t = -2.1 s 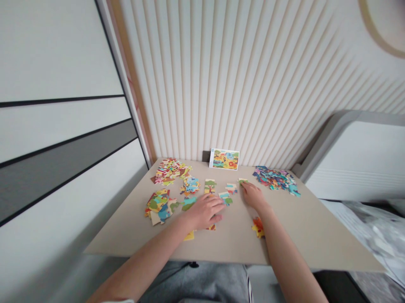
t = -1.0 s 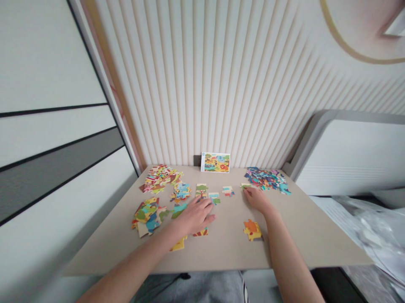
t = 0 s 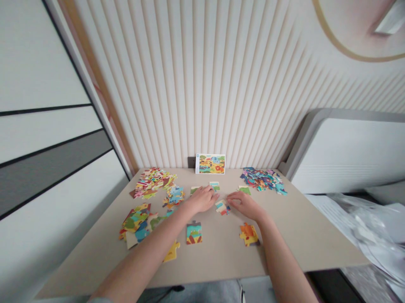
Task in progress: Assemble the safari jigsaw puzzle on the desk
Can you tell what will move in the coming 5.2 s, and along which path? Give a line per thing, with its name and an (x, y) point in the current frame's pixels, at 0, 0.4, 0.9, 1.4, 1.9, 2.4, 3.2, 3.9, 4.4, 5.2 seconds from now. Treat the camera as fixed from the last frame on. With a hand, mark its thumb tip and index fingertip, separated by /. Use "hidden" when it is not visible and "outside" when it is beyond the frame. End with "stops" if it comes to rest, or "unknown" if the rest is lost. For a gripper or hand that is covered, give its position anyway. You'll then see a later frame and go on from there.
blue and green edge puzzle piece: (215, 186) (227, 187) (231, 188) stops
left hand: (218, 195)/(215, 197) (232, 197)/(228, 198) (234, 200)/(231, 200) (235, 204)/(235, 199) (233, 203)/(234, 199) (233, 203)/(235, 197) (235, 203)/(235, 197) (174, 237)/(182, 224) (143, 234)/(148, 219) (137, 232)/(137, 227)
right hand: (231, 200)/(227, 201) (243, 195)/(243, 192) (243, 194)/(243, 188) (243, 193)/(243, 186) (241, 192)/(243, 186) (242, 193)/(241, 187) (237, 193)/(235, 194) (233, 193)/(231, 192) (229, 197)/(226, 195) (227, 199)/(224, 199)

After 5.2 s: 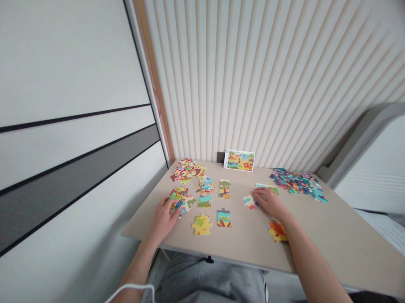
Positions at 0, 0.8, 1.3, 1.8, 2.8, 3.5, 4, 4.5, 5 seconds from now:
cream, blue and red edge puzzle piece: (250, 202) (250, 202) (250, 202) (250, 202) (250, 202) (248, 199) (246, 197) (243, 195) (242, 192)
blue elephant edge puzzle piece: (179, 206) (178, 207) (181, 210) (184, 206) (247, 193) (254, 185) (250, 186) stops
left hand: (179, 207)/(178, 204) (182, 211)/(177, 203) (185, 216)/(183, 203) (184, 212)/(188, 200) (244, 196)/(245, 175) (248, 204)/(247, 205) (247, 205)/(244, 202) (241, 199)/(243, 200) (239, 197)/(243, 194)
right hand: (255, 195)/(252, 195) (255, 195)/(252, 195) (255, 195)/(252, 195) (257, 195)/(253, 193) (253, 192)/(250, 189) (259, 184)/(260, 184) (265, 185)/(262, 183) (254, 190)/(252, 189) (253, 192)/(250, 188)

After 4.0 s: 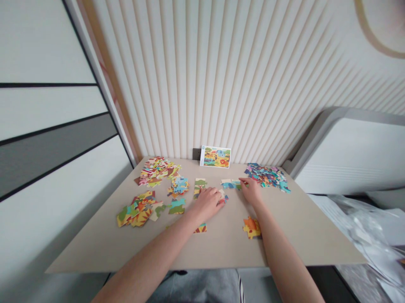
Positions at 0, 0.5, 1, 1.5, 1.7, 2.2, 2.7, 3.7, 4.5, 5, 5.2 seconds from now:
cream, blue and red edge puzzle piece: (222, 195) (220, 194) (219, 191) (218, 181) (218, 181) (217, 180) (217, 181) (218, 186) stops
left hand: (224, 204)/(221, 201) (218, 199)/(219, 199) (216, 196)/(219, 193) (216, 185)/(220, 184) (216, 184)/(222, 184) (216, 186)/(222, 186) (218, 187)/(222, 187) (205, 195)/(207, 192) (159, 197)/(162, 188) (140, 218)/(134, 200) (136, 218)/(127, 203)
right hand: (241, 182)/(238, 180) (231, 188)/(229, 186) (229, 190)/(226, 185) (230, 190)/(227, 186) (230, 190)/(226, 186) (231, 190)/(227, 187) (231, 190)/(227, 187) (234, 192)/(229, 189) (241, 186)/(237, 184) (237, 187)/(234, 186) (237, 187)/(235, 186)

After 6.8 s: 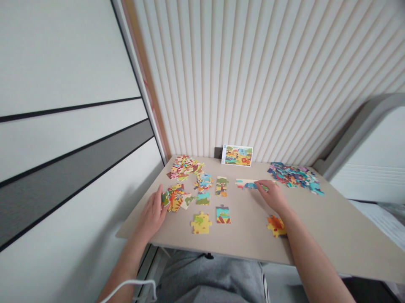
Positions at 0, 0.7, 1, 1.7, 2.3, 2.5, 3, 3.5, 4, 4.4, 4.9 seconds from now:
green, teal and yellow puzzle piece: (166, 199) (217, 210) (228, 205) (236, 213) (236, 206) (241, 205) (238, 207) (213, 208) (198, 204) stops
yellow puzzle piece with green patch: (201, 223) hidden hidden hidden hidden hidden (202, 224) (203, 225) (204, 229) (203, 228) (235, 205)
left hand: (168, 203)/(163, 186) (215, 215)/(210, 191) (217, 217)/(214, 195) (219, 219)/(224, 214) (218, 220)/(223, 215) (219, 222)/(225, 216) (189, 238)/(197, 231) (194, 236)/(198, 229) (193, 239)/(198, 232) (194, 239)/(197, 229) (211, 230)/(217, 224)
right hand: (257, 185)/(254, 185) (221, 215)/(216, 201) (235, 208)/(232, 196) (238, 206)/(232, 204) (245, 204)/(243, 194) (248, 202)/(246, 194) (245, 205)/(243, 198) (220, 205)/(217, 202) (211, 212)/(206, 208) (208, 238)/(207, 222) (240, 203)/(241, 203)

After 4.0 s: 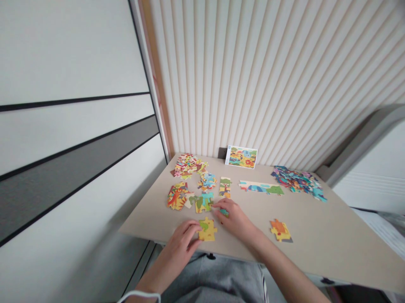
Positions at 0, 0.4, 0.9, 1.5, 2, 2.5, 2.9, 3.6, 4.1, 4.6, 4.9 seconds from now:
green, teal and yellow puzzle piece: (202, 204) (203, 204) (203, 204) (203, 204) (203, 204) (203, 204) (203, 204) (202, 213) (201, 217) stops
yellow puzzle piece with green patch: (207, 230) (206, 229) (239, 207) (240, 217) (238, 218) (239, 217) (242, 216) (246, 212) stops
orange striped puzzle piece: (176, 199) (176, 199) (176, 199) (176, 199) (176, 199) (176, 199) (176, 199) (176, 199) (168, 202) (161, 204) (160, 207)
left hand: (197, 239)/(202, 232) (197, 240)/(202, 230) (215, 231)/(222, 226) (226, 229)/(232, 222) (226, 230)/(233, 221) (226, 230)/(233, 223) (226, 230)/(233, 223) (211, 231)/(218, 223) (188, 212)/(190, 201) (165, 209)/(161, 198) (165, 209)/(162, 198)
right hand: (216, 213)/(211, 209) (212, 239)/(211, 222) (245, 205)/(245, 205) (247, 213)/(244, 209) (247, 214)/(243, 212) (241, 223)/(239, 210) (246, 217)/(245, 210) (251, 211)/(251, 207) stops

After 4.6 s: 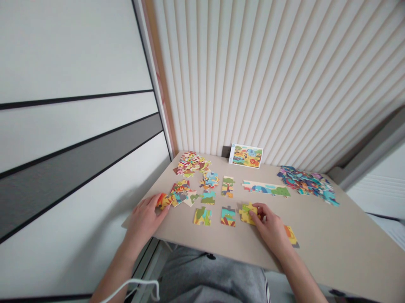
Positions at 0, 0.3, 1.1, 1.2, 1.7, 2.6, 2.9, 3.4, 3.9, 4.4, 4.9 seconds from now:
yellow puzzle piece with green patch: (248, 213) (248, 213) (235, 216) (222, 220) hidden hidden hidden hidden hidden (207, 216) (207, 216)
yellow, blue and grey puzzle piece: (175, 199) (175, 199) (176, 203) (178, 198) (208, 214) (237, 209) (240, 208) (238, 211) (237, 212) (235, 214) (215, 221)
left hand: (166, 205)/(163, 195) (167, 206)/(164, 195) (172, 205)/(175, 200) (173, 203)/(176, 199) (204, 207)/(207, 204) (221, 216)/(227, 212) (224, 221)/(229, 220) (225, 223)/(228, 225) (225, 223)/(229, 224) (187, 192)/(187, 184) (185, 191)/(184, 183)
right hand: (253, 213)/(253, 207) (253, 213)/(253, 208) (241, 214)/(239, 208) (229, 216)/(226, 210) (224, 219)/(218, 212) (244, 218)/(243, 210) (247, 218)/(246, 210) (247, 218)/(244, 212) (247, 218)/(244, 213) (245, 219)/(241, 214) (225, 224)/(219, 218)

